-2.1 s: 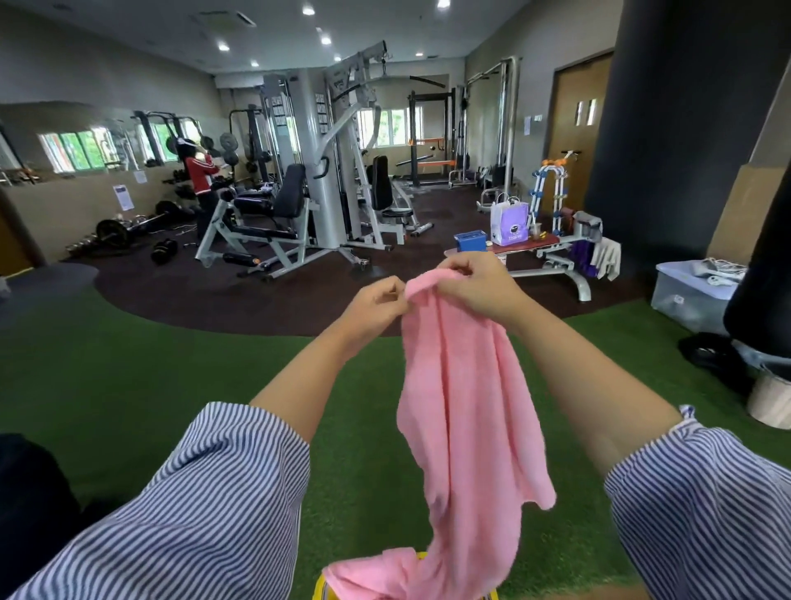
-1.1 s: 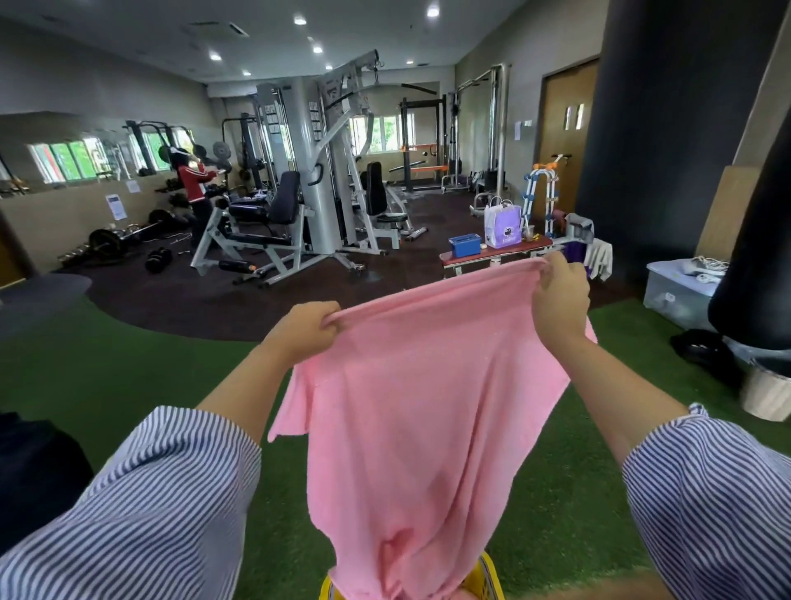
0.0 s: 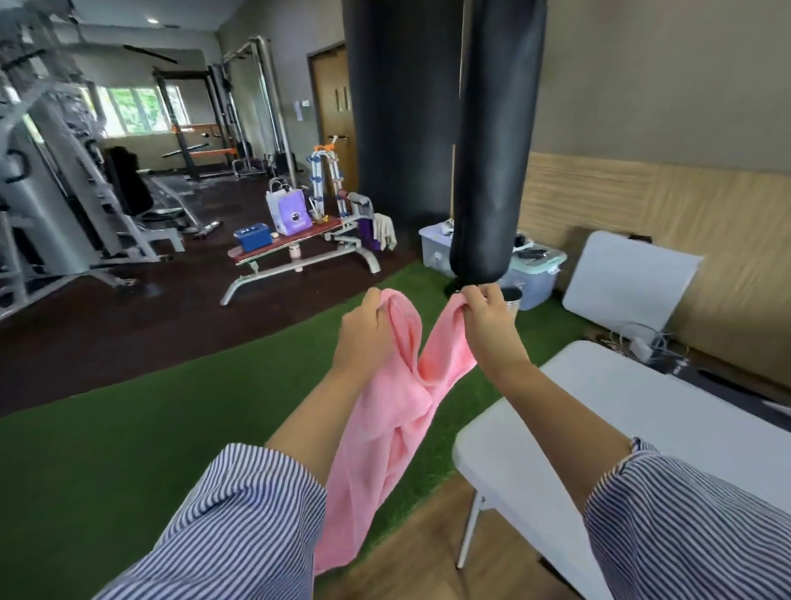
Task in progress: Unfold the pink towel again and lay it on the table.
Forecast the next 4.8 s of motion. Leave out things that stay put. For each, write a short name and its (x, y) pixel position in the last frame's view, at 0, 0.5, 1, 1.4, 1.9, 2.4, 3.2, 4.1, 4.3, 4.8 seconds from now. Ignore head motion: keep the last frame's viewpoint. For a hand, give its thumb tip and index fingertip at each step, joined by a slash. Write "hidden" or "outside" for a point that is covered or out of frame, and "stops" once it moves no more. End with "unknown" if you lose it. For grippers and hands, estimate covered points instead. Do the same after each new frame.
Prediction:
pink towel: (386, 421) (428, 358) (407, 231) (462, 271) (591, 339) (626, 401) outside outside outside outside
left hand: (377, 301)/(394, 308) (417, 275)/(424, 285) (382, 154)/(393, 153) (420, 222)/(420, 224) (512, 368)/(517, 374) (562, 446)/(570, 456) outside outside outside unknown
right hand: (471, 316)/(466, 308) (471, 271)/(468, 277) (487, 153)/(481, 152) (566, 208)/(563, 207) (671, 307)/(661, 307) (762, 390)/(752, 390) outside outside outside outside

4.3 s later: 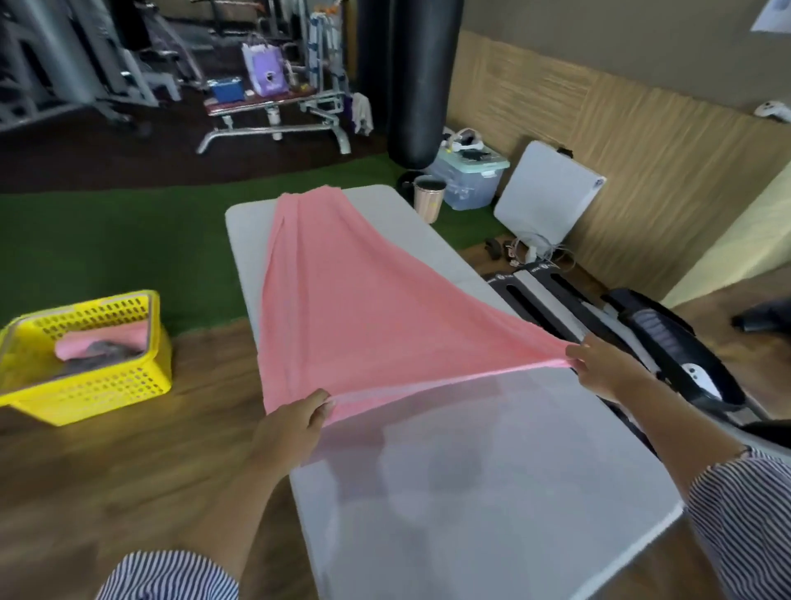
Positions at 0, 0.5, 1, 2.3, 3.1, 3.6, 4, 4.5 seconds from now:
pink towel: (365, 315) (445, 424) (440, 439) (440, 439) (367, 275) (357, 263) (329, 238) (342, 246)
left hand: (335, 407)/(334, 413) (432, 571)/(425, 585) (398, 549)/(399, 541) (188, 245)/(195, 247) (263, 207)/(269, 208) (259, 212)/(262, 207) (223, 201)/(224, 201) (254, 183)/(259, 181)
right hand: (587, 364)/(580, 367) (670, 481)/(659, 462) (557, 478)/(550, 461) (270, 264)/(276, 267) (282, 222)/(278, 226) (269, 202)/(273, 213) (249, 204)/(254, 209) (300, 226)/(301, 231)

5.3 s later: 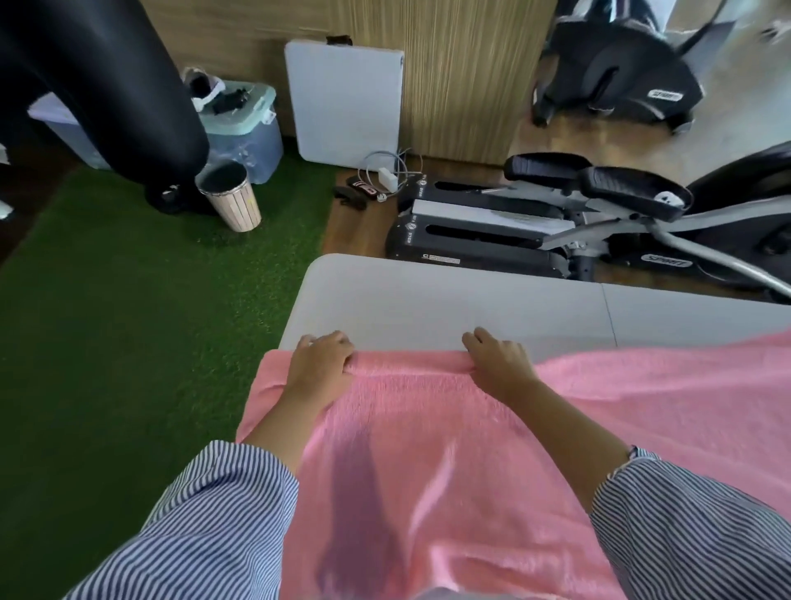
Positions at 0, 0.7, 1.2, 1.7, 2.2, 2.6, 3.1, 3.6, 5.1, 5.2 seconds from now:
pink towel: (556, 476) (553, 498) (542, 459) (522, 421) (513, 401) (549, 410) stops
left hand: (343, 368)/(348, 370) (360, 427)/(360, 397) (281, 342)/(279, 350) (282, 292)/(280, 296) (344, 275)/(322, 256) (385, 348)/(368, 322) (598, 472)/(587, 438) outside outside outside
right hand: (477, 362)/(472, 352) (487, 416)/(480, 387) (526, 345)/(528, 347) (542, 297)/(552, 293) (540, 283)/(544, 263) (529, 402)/(550, 397) (711, 592)/(732, 587) outside outside outside

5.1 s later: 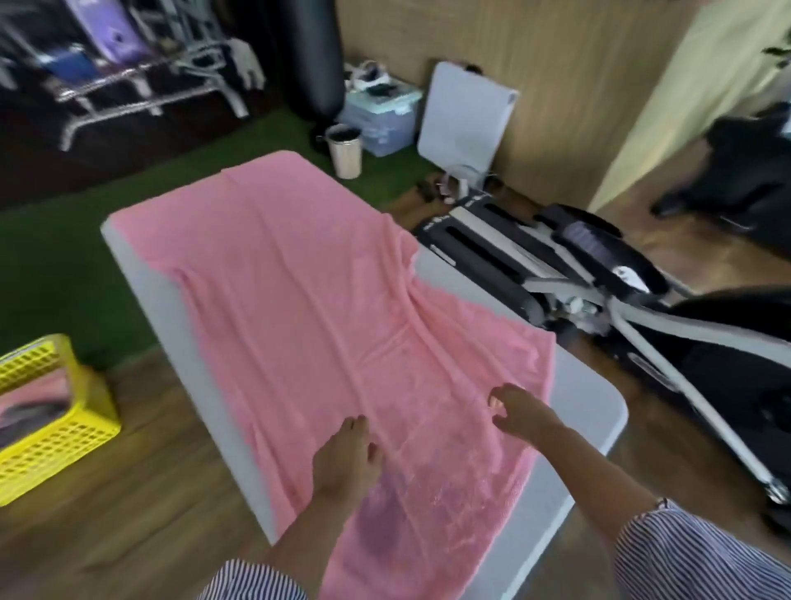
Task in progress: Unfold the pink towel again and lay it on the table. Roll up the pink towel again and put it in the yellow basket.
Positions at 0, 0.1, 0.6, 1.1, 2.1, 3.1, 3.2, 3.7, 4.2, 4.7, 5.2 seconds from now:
pink towel: (334, 334) (334, 334) (333, 340) (338, 336) (338, 357) (347, 353) (347, 353) (345, 354) stops
left hand: (372, 444)/(367, 437) (362, 457)/(356, 457) (395, 567)/(386, 569) (436, 598)/(403, 570) outside outside outside outside outside outside outside
right hand: (499, 411)/(492, 399) (510, 403)/(500, 391) (549, 370)/(526, 357) (581, 382)/(575, 382) (600, 424)/(593, 419) (633, 430)/(614, 414) (633, 426)/(617, 415) (625, 416)/(614, 411) (624, 407)/(610, 409) (622, 413)/(601, 407) (615, 415)/(609, 412)

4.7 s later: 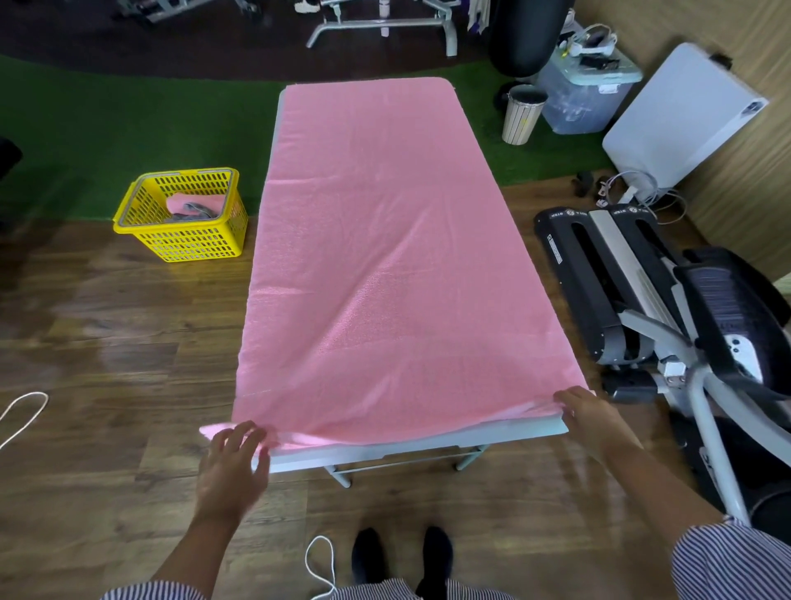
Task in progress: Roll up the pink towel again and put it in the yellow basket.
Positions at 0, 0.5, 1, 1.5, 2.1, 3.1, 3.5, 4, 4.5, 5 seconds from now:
pink towel: (389, 260) (388, 259) (387, 256) (387, 255) (388, 253) (384, 254) (384, 254) (379, 253) (376, 250) (346, 252)
left hand: (261, 449)/(262, 438) (250, 444)/(253, 446) (271, 443)/(276, 428) (245, 455)/(266, 435) (262, 439)/(274, 424) (254, 441)/(263, 430) (244, 421)/(255, 412) (225, 437)/(231, 431) (231, 450)/(232, 439) (223, 436)/(227, 437)
right hand: (572, 414)/(557, 401) (562, 411)/(562, 409) (568, 422)/(559, 410) (564, 407)/(562, 407) (567, 411)/(555, 399) (567, 410)/(554, 400) (564, 413)/(560, 408) (572, 409)/(571, 413) (371, 435)/(364, 415) (267, 433)/(274, 429)

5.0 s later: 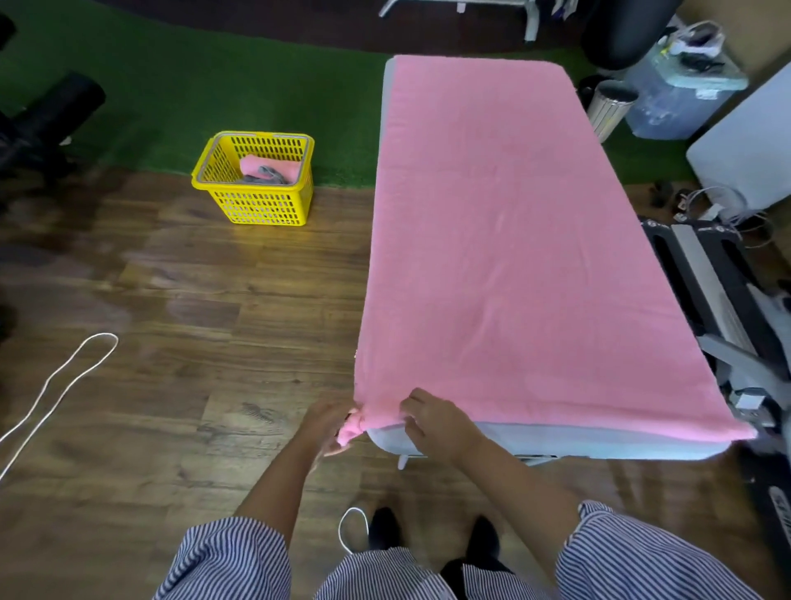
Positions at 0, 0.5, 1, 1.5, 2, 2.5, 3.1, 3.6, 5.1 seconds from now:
pink towel: (507, 241) (502, 245) (502, 245) (502, 245) (503, 248) (506, 251) (505, 247) (508, 246) (566, 254)
left hand: (356, 411)/(359, 412) (340, 412)/(342, 410) (343, 434)/(333, 420) (333, 417)/(325, 420) (339, 412)/(327, 415) (356, 422)/(343, 423) (346, 405)/(342, 409) (383, 408)/(385, 406) (422, 412)/(417, 404)
right hand: (412, 416)/(409, 411) (411, 417)/(406, 408) (412, 417)/(408, 413) (412, 416)/(406, 413) (401, 426)/(394, 412) (407, 421)/(405, 421) (424, 405)/(425, 399) (443, 409)/(435, 399) (747, 440)/(737, 431)

